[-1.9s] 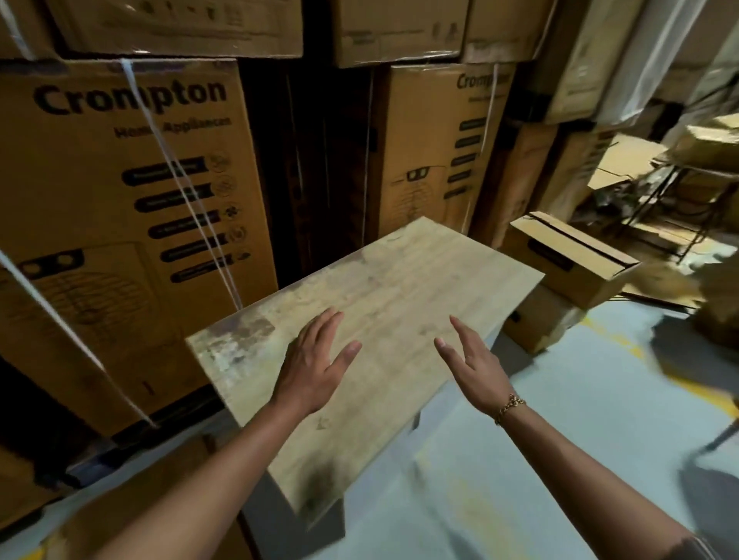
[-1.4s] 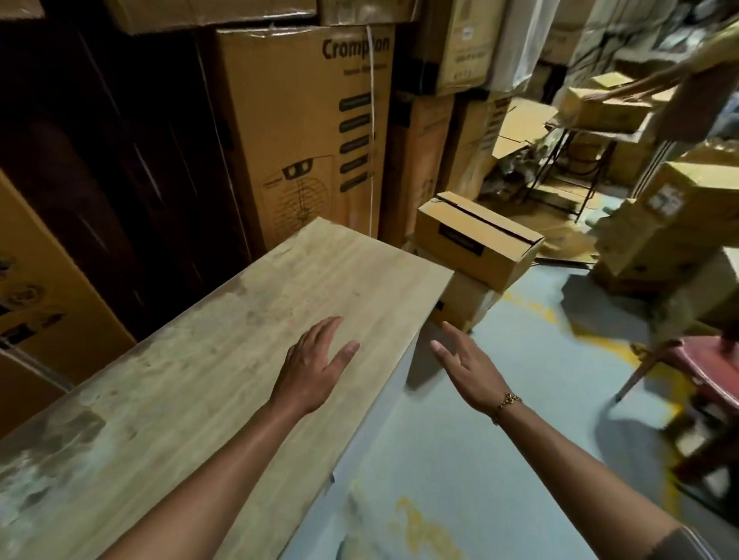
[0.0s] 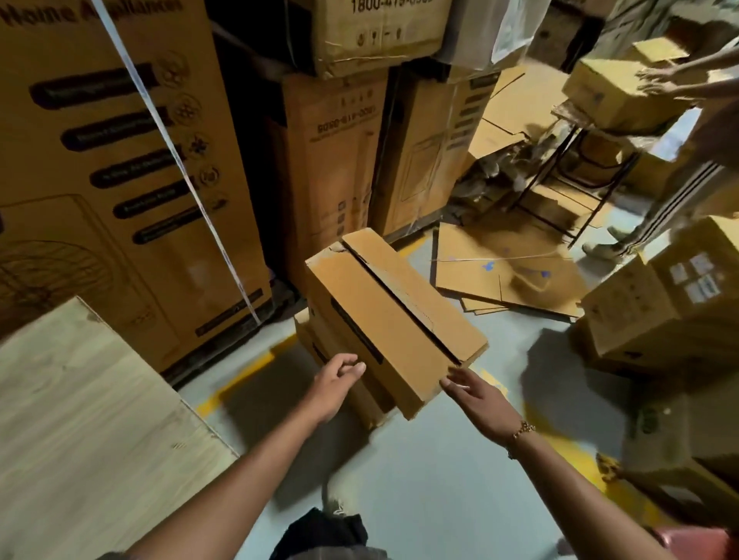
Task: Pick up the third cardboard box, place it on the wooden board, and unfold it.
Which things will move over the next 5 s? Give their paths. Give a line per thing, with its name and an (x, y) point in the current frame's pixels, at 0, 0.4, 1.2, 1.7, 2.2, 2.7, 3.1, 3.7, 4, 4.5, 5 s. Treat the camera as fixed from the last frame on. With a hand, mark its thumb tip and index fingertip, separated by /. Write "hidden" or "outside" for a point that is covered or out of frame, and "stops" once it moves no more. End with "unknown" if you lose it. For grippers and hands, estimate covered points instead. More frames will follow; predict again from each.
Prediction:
orange-brown Crompton cardboard box: (393, 318) (390, 313) (380, 319) (329, 302) (40, 455) outside outside outside outside outside outside
left hand: (362, 364)/(360, 359) (382, 325)/(377, 327) (406, 332)/(380, 353) (351, 343)/(313, 354) outside unknown
right hand: (441, 377)/(444, 370) (442, 313)/(443, 316) (439, 308)/(434, 303) (407, 287)/(395, 281) (127, 475)/(142, 425) outside outside outside outside outside outside

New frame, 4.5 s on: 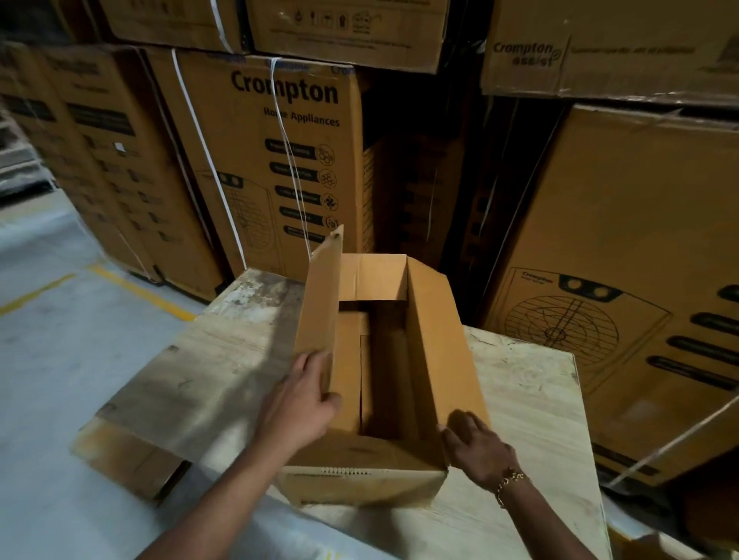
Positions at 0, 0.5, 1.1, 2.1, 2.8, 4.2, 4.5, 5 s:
orange-brown Crompton cardboard box: (375, 381) (361, 383) (357, 383) (354, 387) (351, 377) (364, 329) (365, 335) (367, 341)
left hand: (337, 389)/(328, 343) (317, 422)/(291, 409) (356, 422)/(317, 432) (327, 373)/(316, 388) (306, 493)/(274, 417) (307, 331)/(301, 308) (310, 328)/(310, 304) (322, 328)/(314, 308)
right hand: (437, 424)/(452, 411) (430, 425)/(438, 404) (427, 421)/(438, 409) (450, 423)/(449, 420) (394, 504)/(433, 403) (381, 261)/(389, 244) (388, 266)/(392, 259) (404, 307)/(419, 277)

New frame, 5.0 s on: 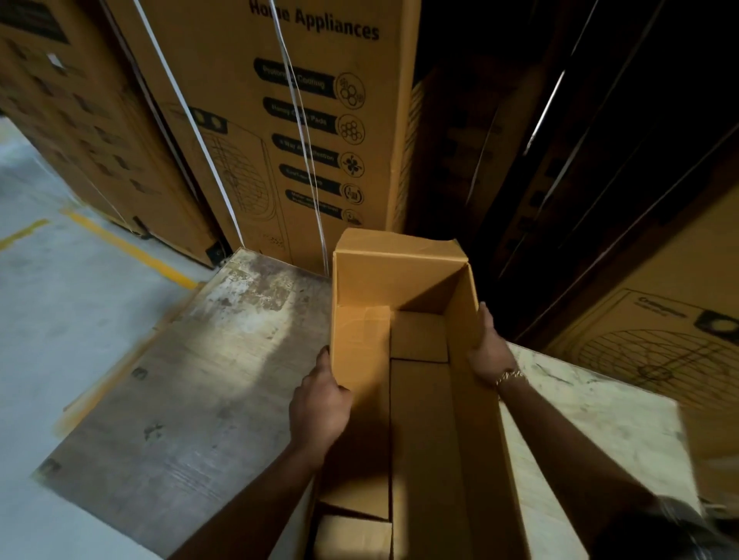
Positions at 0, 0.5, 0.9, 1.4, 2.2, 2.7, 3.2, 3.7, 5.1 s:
orange-brown Crompton cardboard box: (410, 404) (413, 475) outside (504, 533) (434, 502) (338, 511) (322, 478) (327, 482) outside
left hand: (343, 384)/(331, 348) (325, 552)/(298, 500) outside (368, 558)/(368, 557) (377, 557)/(363, 508) (234, 492)/(269, 515) (173, 488)/(199, 487) outside/(307, 473) outside
right hand: (462, 347)/(486, 300) outside/(528, 549) outside outside outside outside/(326, 557) outside/(373, 503) (307, 555)/(402, 484) (351, 546)/(410, 493)

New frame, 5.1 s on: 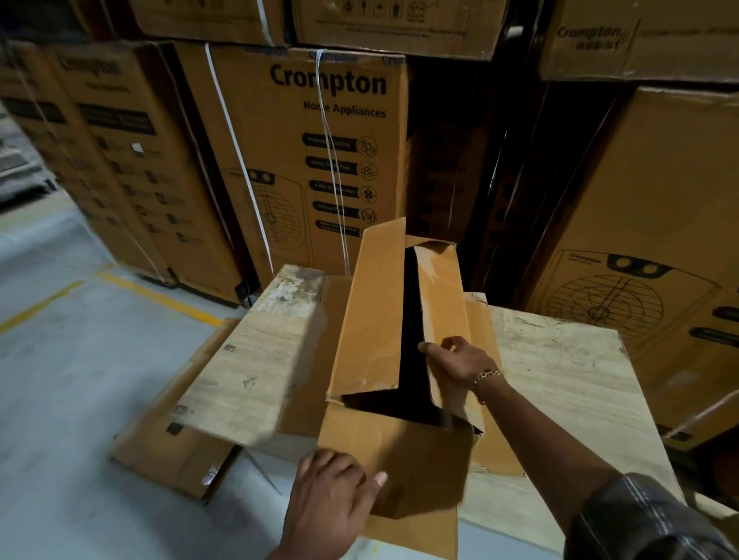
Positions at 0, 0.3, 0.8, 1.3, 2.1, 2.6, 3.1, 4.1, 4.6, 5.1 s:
orange-brown Crompton cardboard box: (402, 364) (407, 370) (387, 354) (363, 312) (433, 330) (437, 382) (365, 432) (361, 422) (322, 421) (25, 425)
left hand: (381, 478)/(360, 495) (385, 438)/(350, 379) (328, 372)/(330, 408) (328, 320)/(319, 354) (449, 456)/(446, 386) (313, 448)/(341, 403) (257, 530)/(297, 496) (282, 442)/(266, 448) (230, 456)/(231, 453) outside
right hand: (420, 344)/(444, 346) (401, 417)/(446, 376) (400, 412)/(453, 374) (463, 340)/(456, 334) (518, 405)/(520, 392) (526, 457)/(525, 451) outside (464, 549)/(468, 559) (438, 492)/(457, 495) (243, 427)/(267, 450)

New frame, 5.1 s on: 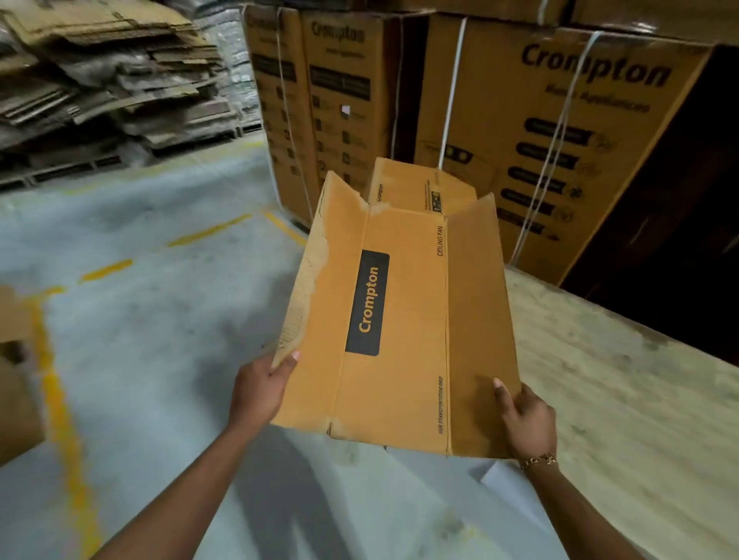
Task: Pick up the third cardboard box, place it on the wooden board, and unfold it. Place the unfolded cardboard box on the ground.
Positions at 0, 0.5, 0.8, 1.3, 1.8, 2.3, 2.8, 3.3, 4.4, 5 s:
orange-brown Crompton cardboard box: (402, 312) (265, 274) (264, 263) (280, 246) (295, 256) (304, 313) (276, 272) stops
left hand: (295, 349)/(292, 364) (194, 313)/(195, 323) (201, 296)/(201, 308) (237, 273)/(237, 284) (268, 270)/(266, 278) (275, 324)/(273, 327) (267, 283)/(272, 281) (274, 204)/(289, 200) (487, 390)/(519, 387) outside
right hand: (498, 376)/(502, 405) (354, 329)/(365, 347) (337, 318)/(344, 333) (328, 307)/(332, 320) (326, 312)/(330, 325) (324, 369)/(329, 373) (302, 314)/(321, 322) (287, 237)/(322, 251) (508, 482)/(565, 532) outside

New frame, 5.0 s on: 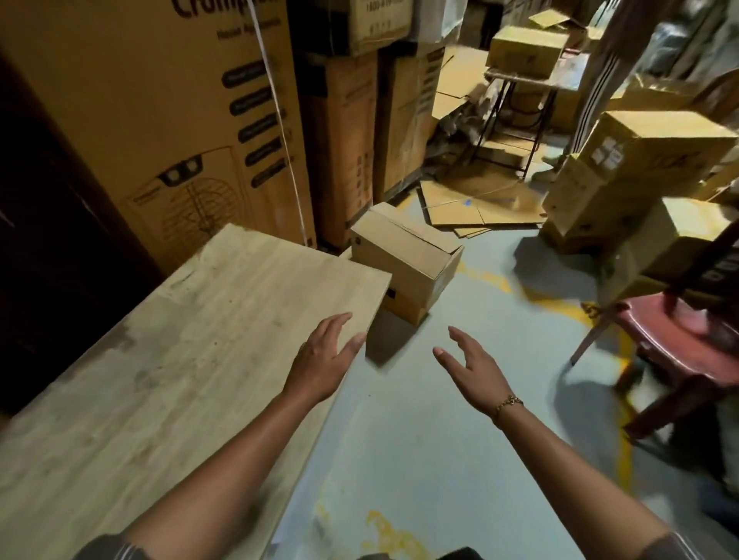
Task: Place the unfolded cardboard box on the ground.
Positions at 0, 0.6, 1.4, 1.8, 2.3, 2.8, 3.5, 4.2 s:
pale tan cardboard box: (406, 254) (406, 254) (406, 254) (399, 263) (398, 264) (389, 227) (267, 236) (188, 374)
left hand: (360, 334)/(351, 315) (444, 215)/(432, 214) (426, 211)/(417, 219) (412, 243)/(400, 256) (416, 244)/(405, 257) (418, 179)/(402, 203) (375, 204)/(358, 212) (246, 338)/(217, 370)
right hand: (437, 347)/(450, 326) (494, 220)/(494, 218) (460, 194)/(459, 200) (438, 219)/(441, 224) (436, 224)/(435, 227) (437, 159)/(429, 160) (382, 153)/(353, 149) (263, 253)/(234, 263)

